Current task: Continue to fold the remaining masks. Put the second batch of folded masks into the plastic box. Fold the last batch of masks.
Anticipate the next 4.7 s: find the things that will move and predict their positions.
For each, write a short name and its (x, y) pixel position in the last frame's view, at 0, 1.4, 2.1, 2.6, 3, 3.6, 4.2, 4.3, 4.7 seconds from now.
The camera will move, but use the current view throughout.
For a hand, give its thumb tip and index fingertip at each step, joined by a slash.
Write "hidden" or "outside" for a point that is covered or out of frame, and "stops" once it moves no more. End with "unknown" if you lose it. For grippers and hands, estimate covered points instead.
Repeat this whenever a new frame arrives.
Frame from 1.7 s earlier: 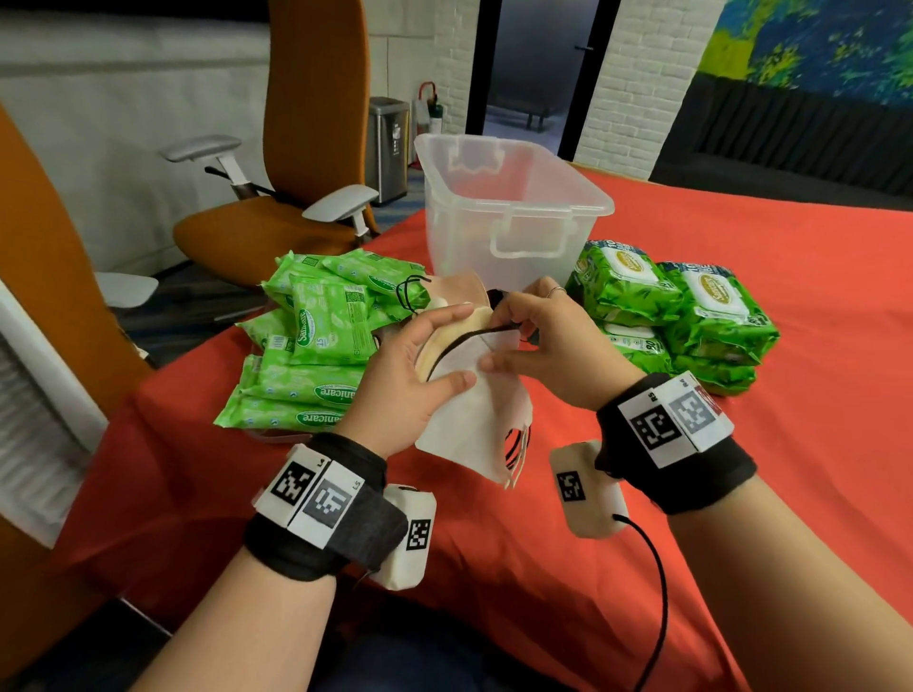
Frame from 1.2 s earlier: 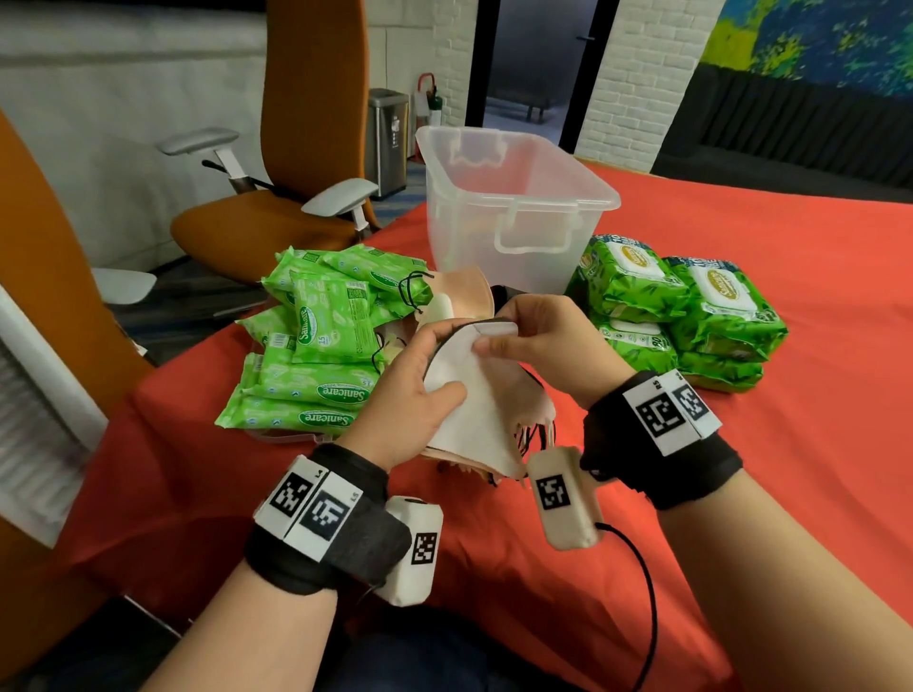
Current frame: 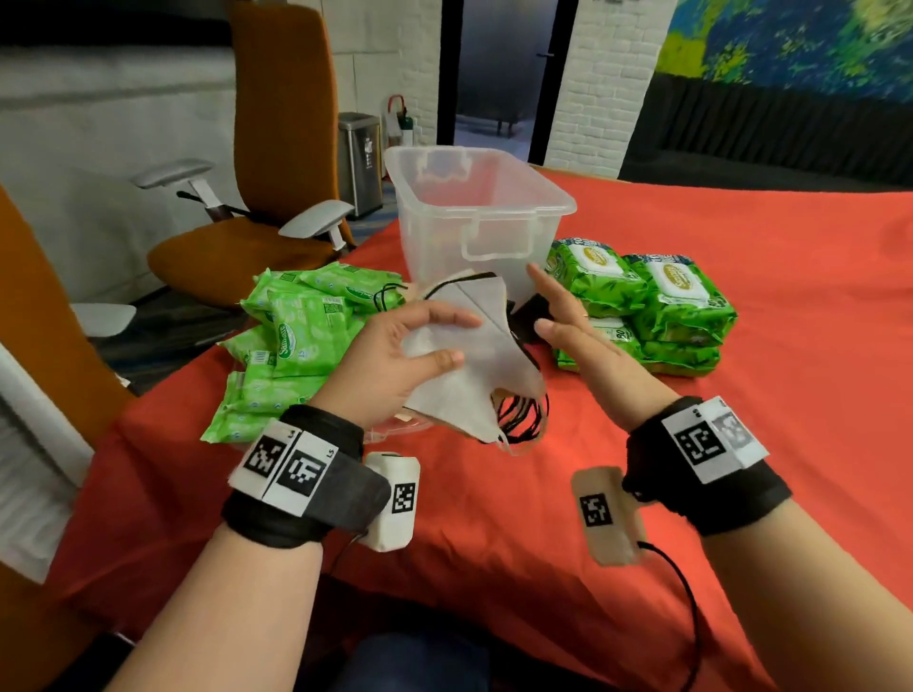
stack of folded masks: (471, 357) hidden hidden hidden (459, 233) stops
white face mask: (412, 321) (412, 321) (412, 321) (412, 321) (412, 321) (413, 319) (456, 301) (453, 311) (458, 353)
pale yellow face mask: hidden (390, 418) (390, 418) (390, 418) (390, 418) (390, 418) (431, 417) (427, 416) (430, 406)

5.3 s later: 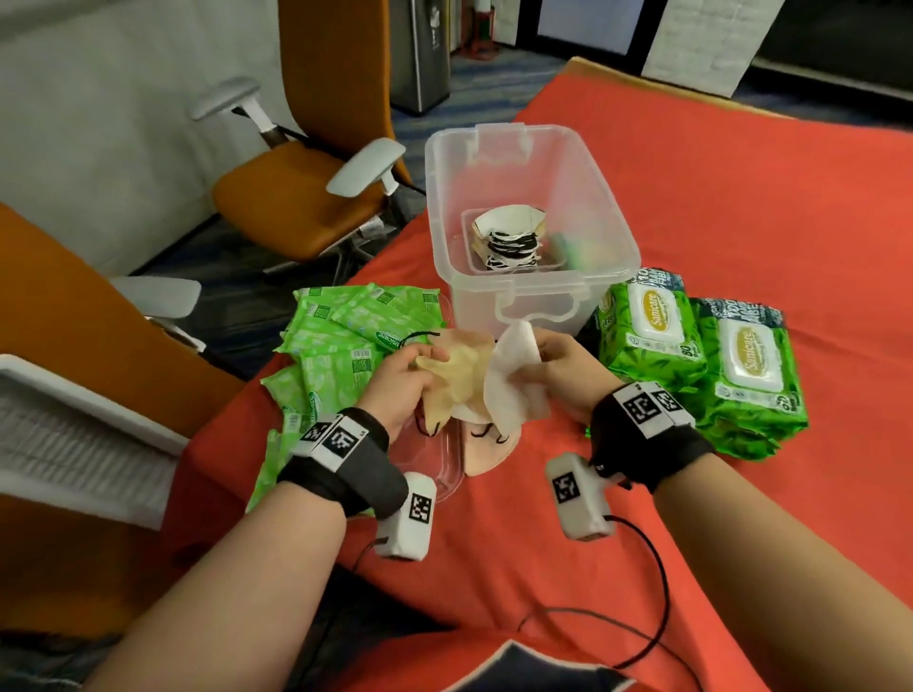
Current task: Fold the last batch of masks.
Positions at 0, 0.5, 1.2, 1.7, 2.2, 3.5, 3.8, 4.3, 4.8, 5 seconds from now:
white face mask: (511, 374) (488, 367) (535, 296) (459, 371) (456, 374) (410, 401) (420, 397) (410, 349) (400, 328) (404, 320)
pale yellow face mask: (454, 382) (440, 388) (467, 368) (517, 394) (515, 403) (471, 379) (451, 417) (440, 417) (411, 391) (419, 392)
black face mask: hidden hidden hidden hidden hidden hidden (446, 346) (454, 357) (504, 320) (465, 364)
left hand: (434, 385)/(449, 362) (440, 353)/(459, 347) (439, 369)/(464, 342) (450, 361)/(459, 373) (461, 378)/(465, 366) (427, 376)/(428, 396) (418, 343)/(447, 349) (427, 392)/(441, 367) (398, 377)/(407, 332) (409, 362)/(414, 326)
right hand: (501, 386)/(495, 360) (484, 334)/(484, 334) (538, 269)/(550, 271) (471, 337)/(465, 325) (455, 343)/(475, 352) (478, 359)/(489, 360) (420, 393)/(434, 400) (450, 344)/(460, 322) (519, 305)/(483, 286) (448, 359)/(419, 350)

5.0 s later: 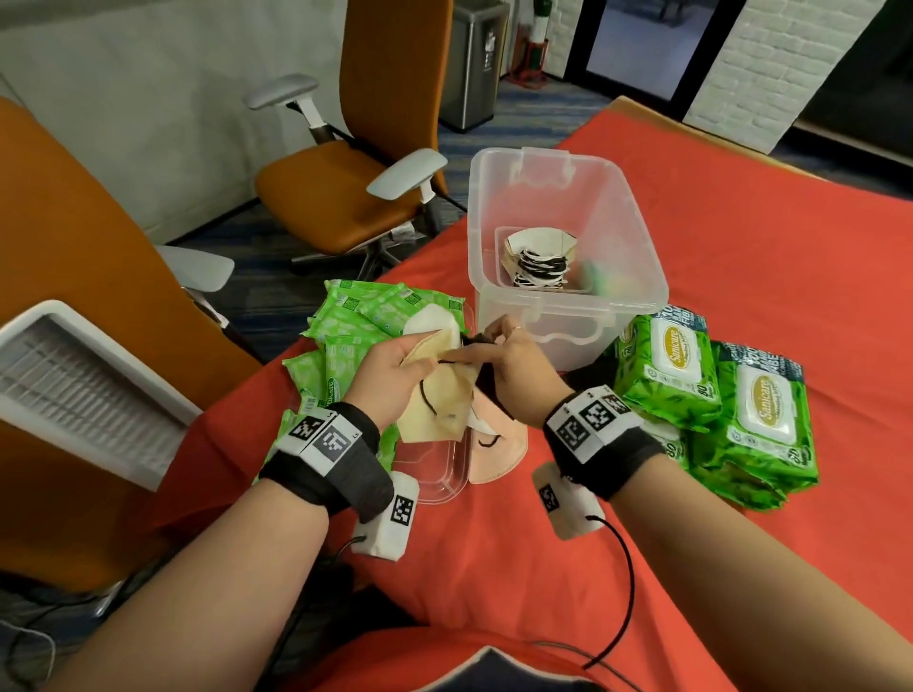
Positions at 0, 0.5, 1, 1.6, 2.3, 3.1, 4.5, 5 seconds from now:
pale yellow face mask: (435, 392) (422, 384) (426, 394) (410, 426) (435, 334) hidden hidden hidden
black face mask: (486, 371) (492, 331) (474, 375) (447, 383) (448, 394) (458, 373) (399, 390) (448, 388)
peach face mask: (475, 352) (475, 352) hidden hidden hidden hidden (474, 377) (468, 349)
peach face mask: hidden hidden hidden hidden hidden hidden (497, 411) (488, 391)
left hand: (432, 361)/(442, 328) (425, 363)/(433, 305) (428, 318)/(448, 333) (447, 360)/(455, 336) (445, 370)/(448, 313) (450, 366)/(458, 338) (387, 384)/(399, 362) (485, 373)/(476, 355)
right hand: (471, 364)/(444, 351) (496, 317)/(497, 296) (447, 336)/(458, 341) (452, 341)/(465, 342) (442, 356)/(458, 333) (458, 330)/(468, 299) (503, 393)/(502, 386) (461, 366)/(464, 371)

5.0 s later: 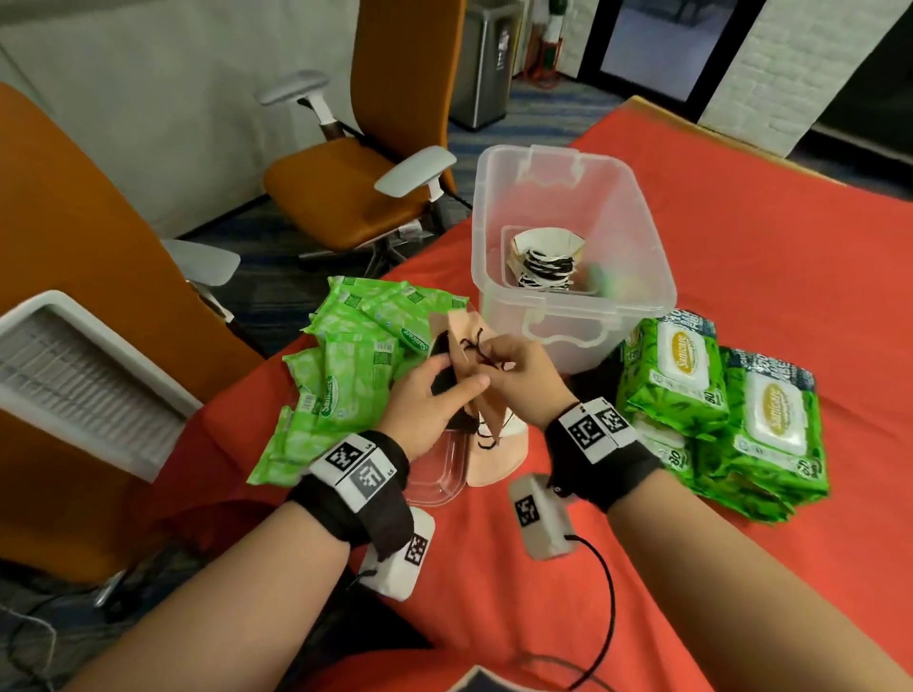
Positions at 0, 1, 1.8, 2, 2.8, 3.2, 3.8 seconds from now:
black face mask: (448, 388) (441, 424) (433, 414) (433, 418) (417, 411) (437, 420) (436, 405)
peach face mask: (465, 350) (446, 345) (435, 319) (446, 321) (428, 321) (434, 354) (426, 325)
peach face mask: (488, 392) (522, 340) (505, 346) (516, 346) (541, 321) (538, 335) (510, 387)
left hand: (485, 374)/(477, 356) (445, 377)/(471, 349) (456, 363)/(461, 343) (461, 373)/(471, 351) (444, 360)/(447, 345) (433, 369)/(450, 345) (460, 363)/(450, 331)
right hand: (462, 366)/(464, 371) (541, 338)/(543, 276) (542, 294)/(523, 315) (513, 313)/(489, 341) (583, 311)/(575, 306) (566, 329)/(545, 298) (481, 372)/(485, 378)

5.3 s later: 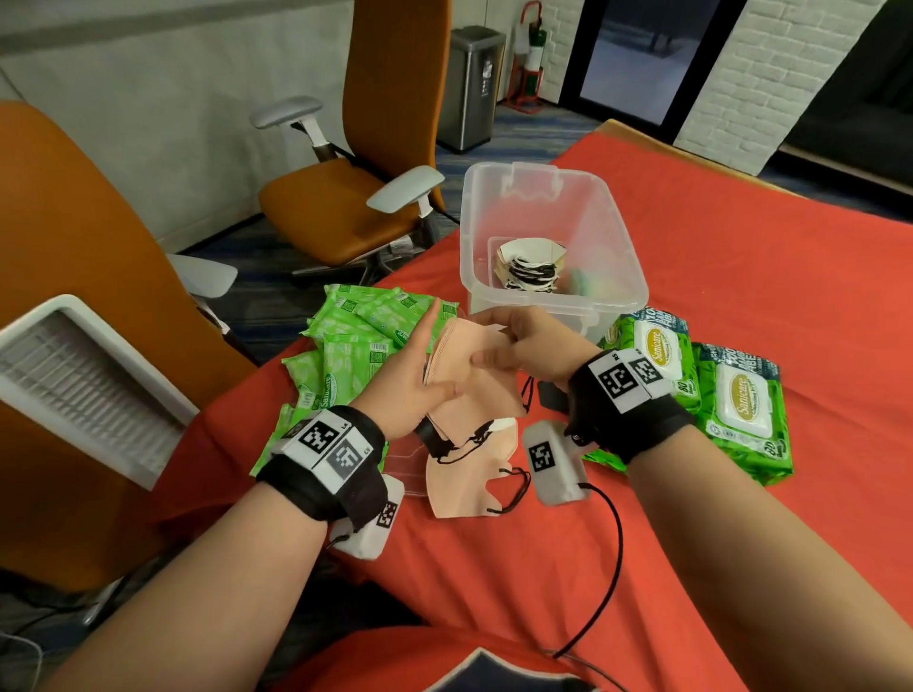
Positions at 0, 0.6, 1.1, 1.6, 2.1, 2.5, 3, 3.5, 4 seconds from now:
black face mask: (432, 435) (452, 425) (432, 388) (456, 315) hidden hidden hidden hidden hidden
peach face mask: (442, 357) (440, 347) (439, 338) hidden hidden hidden hidden hidden hidden
peach face mask: (475, 378) (485, 361) (460, 349) (456, 378) (458, 373) (463, 374) (450, 366) (429, 370) (390, 402)
left hand: (465, 384)/(440, 294) (455, 360)/(466, 311) (418, 306)/(463, 328) (438, 346)/(455, 330) (444, 353)/(447, 324) (455, 350)/(461, 328) (436, 357)/(441, 316) (417, 367)/(427, 306) (374, 391)/(396, 375)
right hand: (469, 360)/(460, 327) (488, 323)/(516, 322) (437, 366)/(446, 378) (471, 339)/(495, 332) (461, 331)/(458, 316) (475, 331)/(489, 312) (474, 327)/(495, 337) (472, 333)/(467, 332) (448, 465)/(453, 435)

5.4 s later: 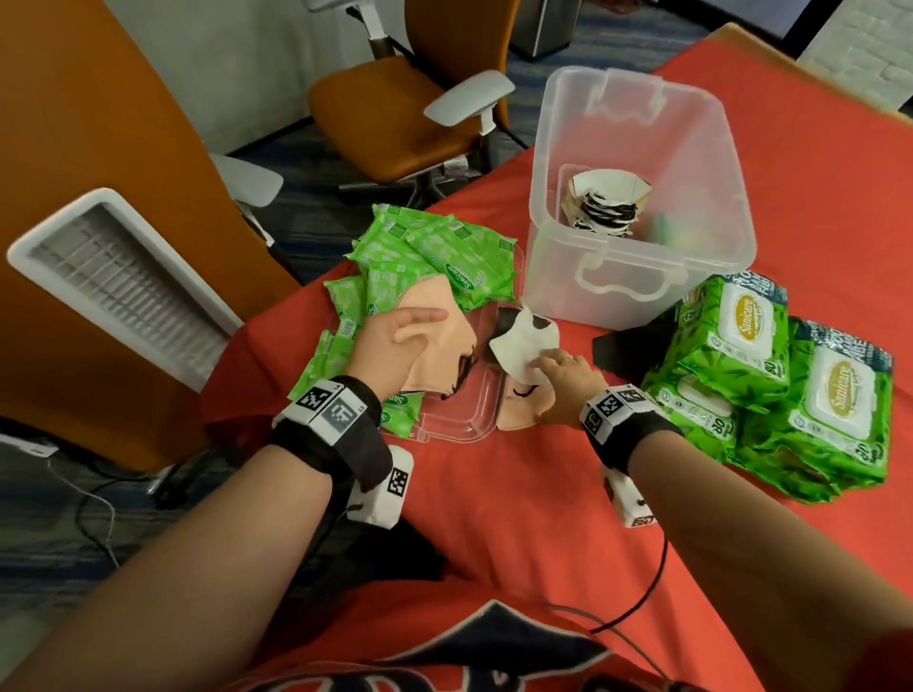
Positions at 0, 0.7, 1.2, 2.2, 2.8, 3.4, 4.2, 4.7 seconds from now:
peach face mask: (435, 337) (444, 343) (438, 276) hidden hidden hidden hidden hidden
peach face mask: (524, 402) (555, 294) (468, 353) (470, 327) (464, 339) (475, 381) (470, 405) (459, 320)
white face mask: (522, 344) (494, 326) (473, 314) (547, 358) (478, 270) (492, 323) (497, 341) (526, 233)
left hand: (422, 337)/(449, 315) (443, 326)/(450, 317) (485, 289)/(474, 304) (459, 303)/(453, 335) (440, 255)/(475, 279) (483, 320)/(493, 331) (491, 344)/(483, 365) (440, 248)/(480, 291)
right hand: (538, 415)/(531, 363) (568, 311)/(576, 320) (497, 321)/(467, 321) (541, 306)/(525, 316) (490, 295)/(481, 294) (492, 290)/(515, 281) (493, 325)/(516, 312) (526, 254)/(552, 266)

